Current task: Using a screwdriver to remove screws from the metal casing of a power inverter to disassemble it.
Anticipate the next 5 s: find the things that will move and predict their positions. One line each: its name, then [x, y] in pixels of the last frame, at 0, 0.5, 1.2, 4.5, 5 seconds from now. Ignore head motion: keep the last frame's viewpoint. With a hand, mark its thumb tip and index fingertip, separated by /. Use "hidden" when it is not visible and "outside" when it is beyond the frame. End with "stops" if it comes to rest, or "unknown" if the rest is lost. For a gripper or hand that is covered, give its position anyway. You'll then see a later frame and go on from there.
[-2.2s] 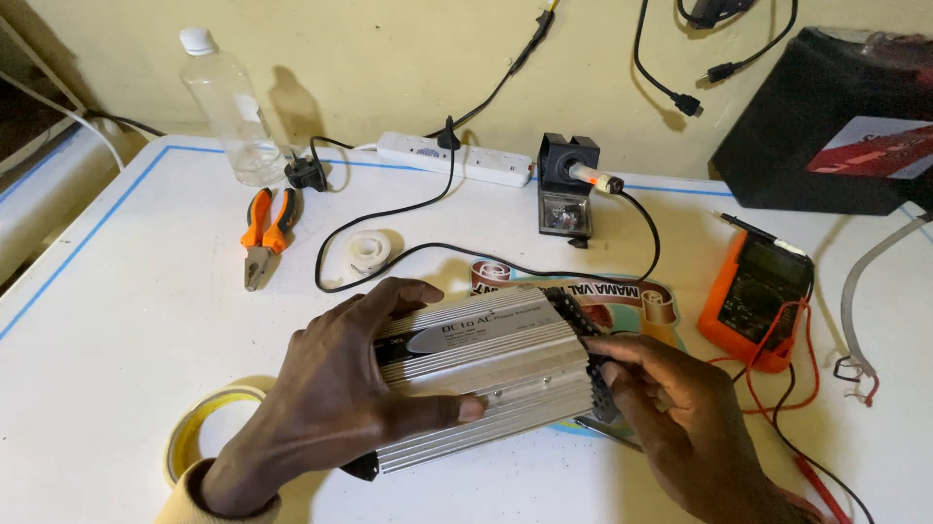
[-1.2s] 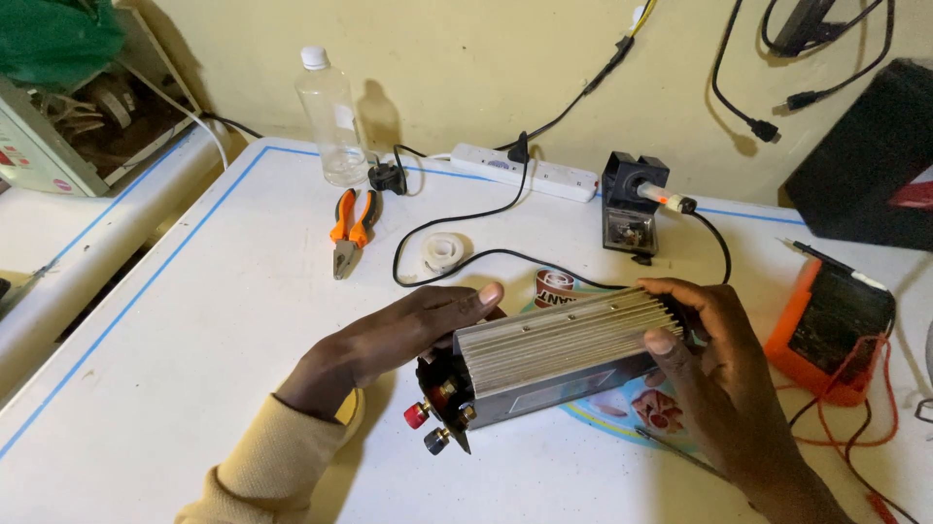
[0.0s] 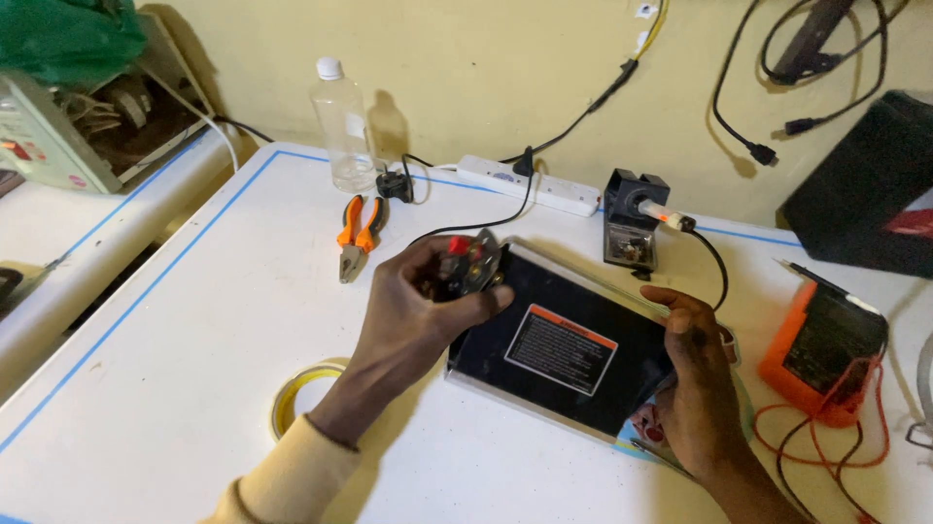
silver power inverter: [561, 345] [555, 355] [547, 355] [542, 429] [543, 430]
left hand: [506, 295]/[486, 256] [495, 304]/[455, 303] [469, 269]/[455, 307] unknown
right hand: [679, 319]/[643, 302] [636, 341]/[643, 314] [630, 344]/[640, 325] [631, 378]/[601, 327] [628, 381]/[601, 327]

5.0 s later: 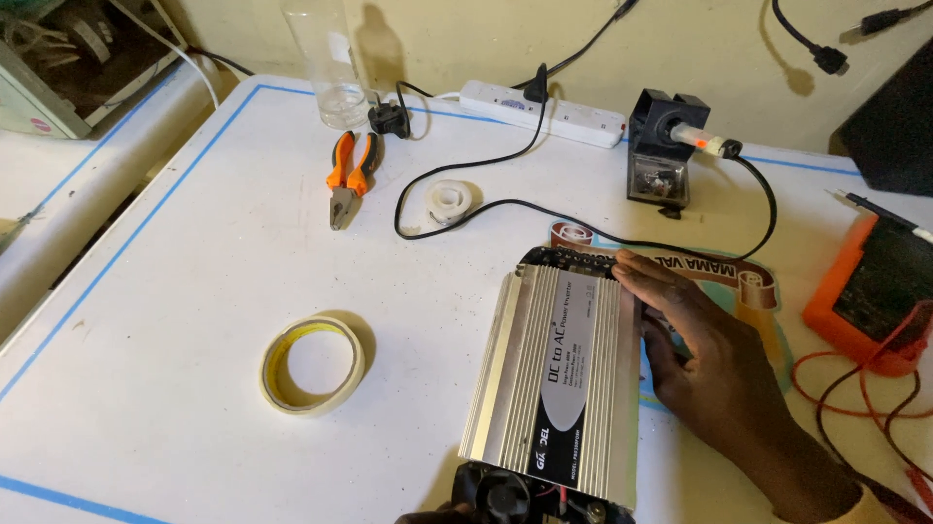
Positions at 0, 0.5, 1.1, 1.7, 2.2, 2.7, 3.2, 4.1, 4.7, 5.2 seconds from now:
silver power inverter: [554, 381] [540, 379] [567, 383] [581, 371] [560, 352] [560, 352] [581, 347] [648, 304] [656, 315] [653, 312]
pink and black screwdriver: hidden [912, 491] [833, 446] [865, 469] [821, 446] [764, 417] [689, 378] [819, 271] [817, 284] [809, 281]
right hand: [651, 329]/[622, 269] [673, 337]/[651, 286] [813, 459]/[832, 455] [849, 497]/[851, 454] unknown

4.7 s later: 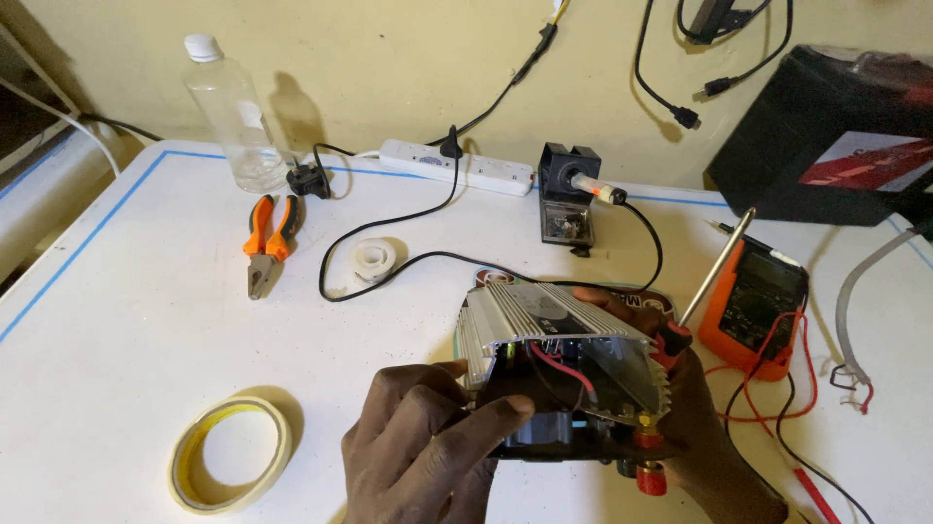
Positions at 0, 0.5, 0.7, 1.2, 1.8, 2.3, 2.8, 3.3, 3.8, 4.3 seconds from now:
left hand: [490, 416]/[520, 402] [493, 413]/[519, 402] [500, 412]/[527, 412] [504, 430]/[520, 401] [496, 443]/[496, 412] [500, 440]/[496, 408] [502, 414]/[504, 395] [490, 419]/[489, 399] [502, 431]/[496, 421] [493, 441]/[488, 429]
right hand: [599, 384]/[592, 309] [605, 402]/[589, 300] [609, 358]/[589, 299] [587, 379]/[611, 339] [591, 374]/[644, 365] [596, 369]/[645, 364] [584, 376]/[586, 300] [587, 329]/[550, 285] [579, 380]/[589, 298] [588, 378]/[632, 363]

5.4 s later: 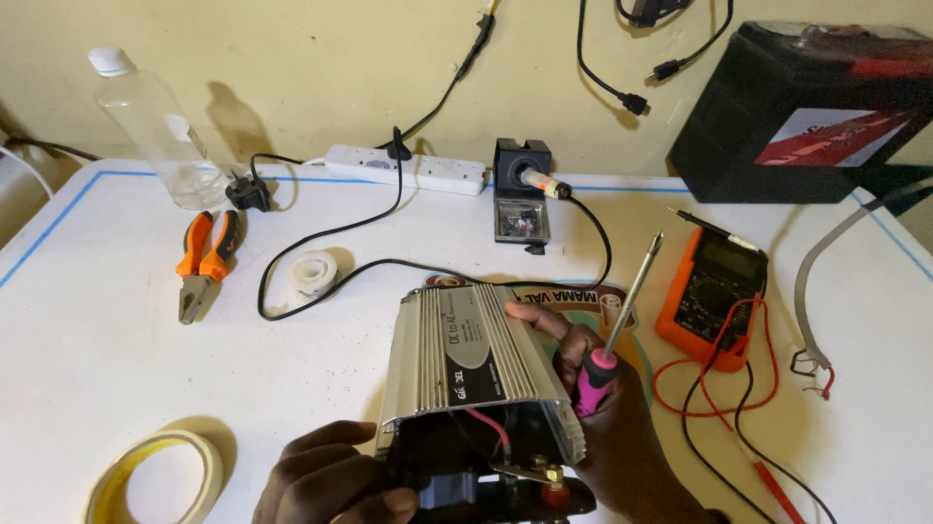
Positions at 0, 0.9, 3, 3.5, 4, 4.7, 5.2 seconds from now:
silver power inverter: [478, 390] [479, 395] [406, 406] [399, 399] [382, 394] [378, 400] [392, 396]
pink and black screwdriver: [604, 357] [581, 380] hidden [567, 523] outside [551, 523] outside
small metal screw: hidden hidden [440, 457] [441, 443] [406, 460] [402, 466] [420, 459]
left hand: [415, 489]/[412, 497] [545, 454]/[500, 460] outside/[380, 486] [415, 489]/[407, 444] [398, 490]/[401, 450] [388, 509]/[401, 445] [413, 500]/[399, 441]
right hand: [558, 363]/[566, 387] [499, 425]/[516, 327] unknown

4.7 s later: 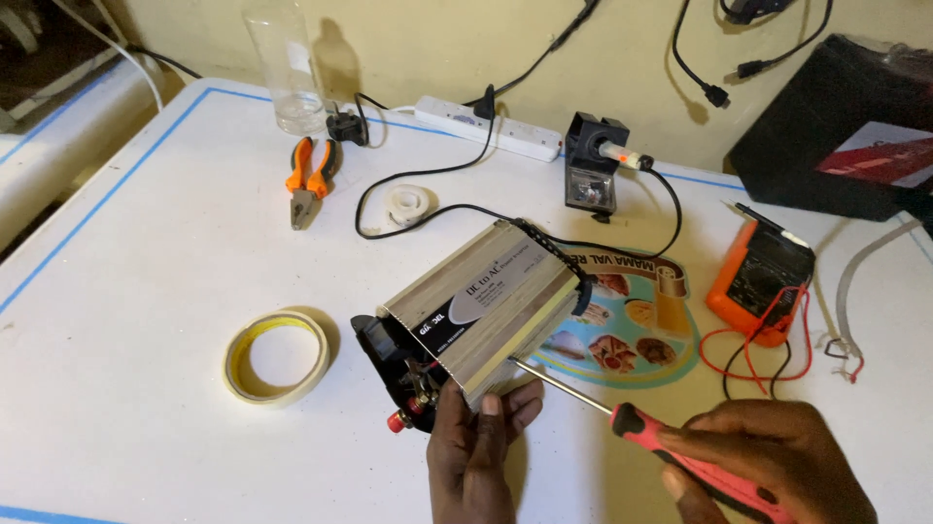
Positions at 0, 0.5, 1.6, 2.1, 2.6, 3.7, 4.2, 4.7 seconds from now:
pink and black screwdriver: [630, 422] [620, 443] [648, 432] [642, 438] [681, 482] hidden hidden hidden
roll of masking tape: [277, 358] [277, 358] [277, 358] [277, 358] [277, 358] [277, 358] [270, 362] [336, 283]
small metal screw: [512, 358] [519, 361] [540, 357] [532, 358] [558, 381] hidden hidden hidden
left hand: [489, 395]/[490, 355] [496, 401]/[477, 359] [501, 404]/[477, 356] [505, 406]/[478, 355] unknown
right hand: [672, 476]/[652, 429] [643, 488]/[701, 438] [684, 482]/[728, 444] [673, 469]/[684, 455] outside/[738, 504] unknown

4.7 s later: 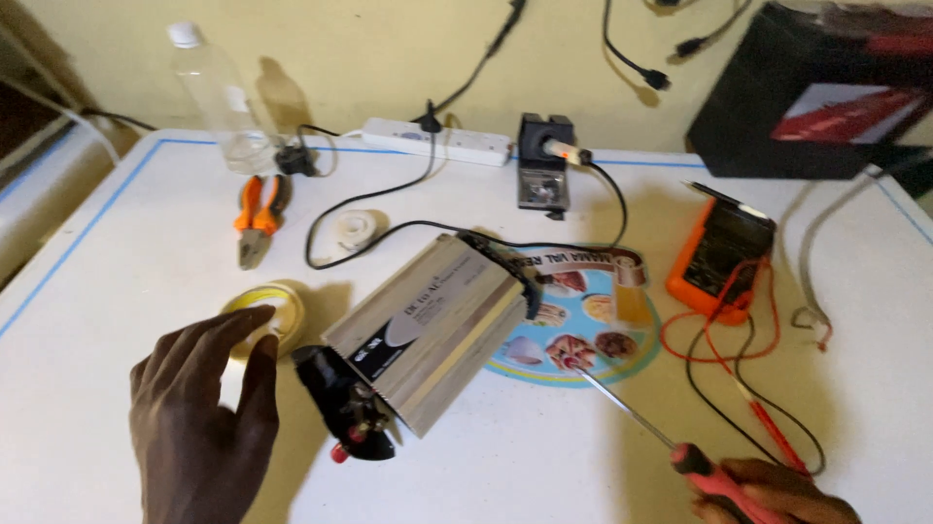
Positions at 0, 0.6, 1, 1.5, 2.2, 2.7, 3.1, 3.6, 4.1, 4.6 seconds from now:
silver power inverter: [420, 335] [438, 323] [434, 325] [443, 325] [432, 327] [434, 326] [430, 326] [431, 329] [439, 327] [439, 326]
pink and black screwdriver: hidden [585, 416] [576, 417] [582, 402] [590, 400] [591, 393] [592, 397] [589, 400] [604, 401] [596, 401]
left hand: [276, 344]/[280, 314] [478, 370]/[439, 280] [475, 378]/[431, 287] [476, 363]/[433, 289] [480, 364]/[433, 284] [478, 362]/[432, 286] [477, 364]/[431, 285] [477, 363]/[433, 282] [481, 361]/[486, 295] [482, 362]/[487, 294]

